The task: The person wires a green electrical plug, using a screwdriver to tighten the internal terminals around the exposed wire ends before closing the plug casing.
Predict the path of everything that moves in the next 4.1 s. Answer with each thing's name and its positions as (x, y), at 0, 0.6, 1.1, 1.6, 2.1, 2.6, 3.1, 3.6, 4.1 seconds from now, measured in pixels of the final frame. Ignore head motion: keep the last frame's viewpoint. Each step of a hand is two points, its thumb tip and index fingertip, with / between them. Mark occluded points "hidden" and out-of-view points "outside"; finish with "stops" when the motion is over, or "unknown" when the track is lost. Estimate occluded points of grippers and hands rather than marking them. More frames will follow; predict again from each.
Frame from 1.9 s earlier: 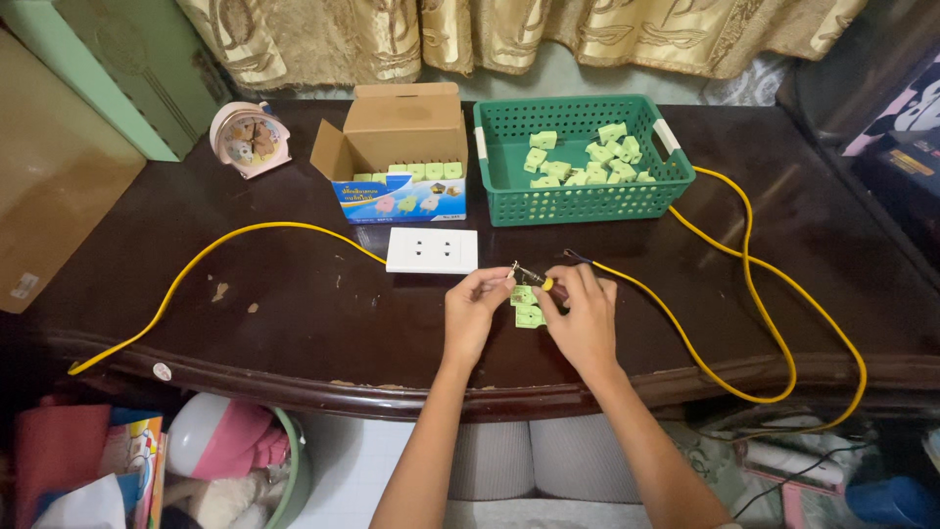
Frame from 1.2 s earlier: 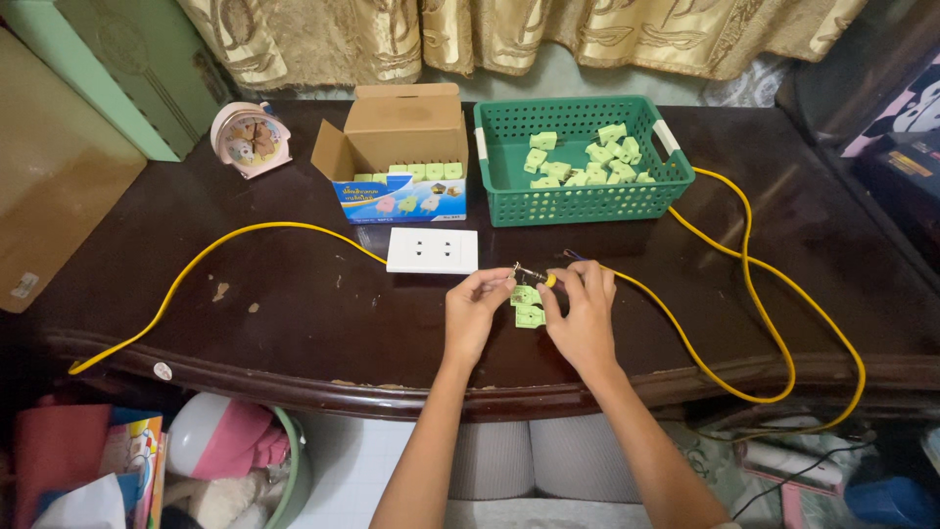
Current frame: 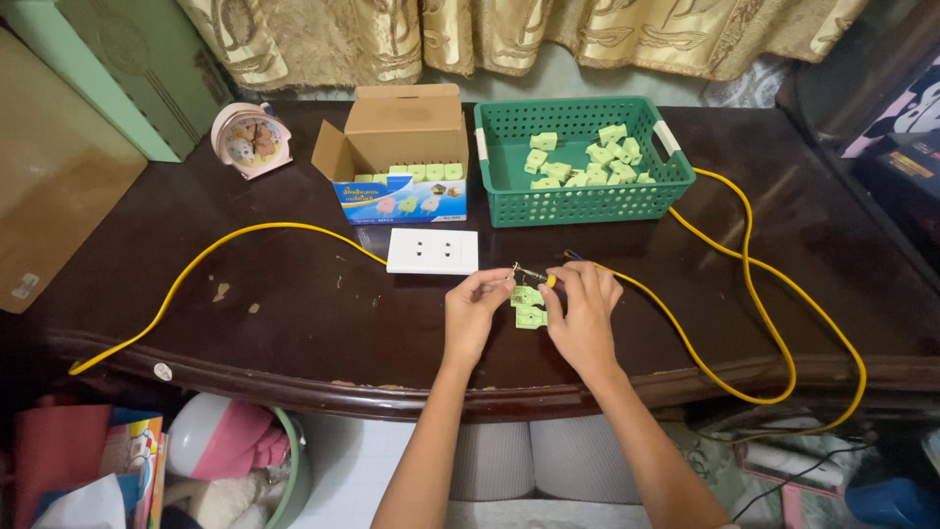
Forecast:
metal plug prong with screw: (514, 269) (515, 269) (514, 269) (514, 270) (514, 268) (515, 269) (495, 280) (499, 278) hidden
metal plug prong with screw: hidden hidden hidden hidden hidden hidden (505, 297) (510, 297) (504, 267)
left hand: (517, 285)/(513, 273) (515, 286)/(512, 274) (516, 285)/(511, 272) (516, 285)/(511, 273) (516, 284)/(511, 272) (515, 284)/(510, 272) (489, 290)/(489, 286) (513, 301)/(508, 305) (497, 274)/(498, 274)

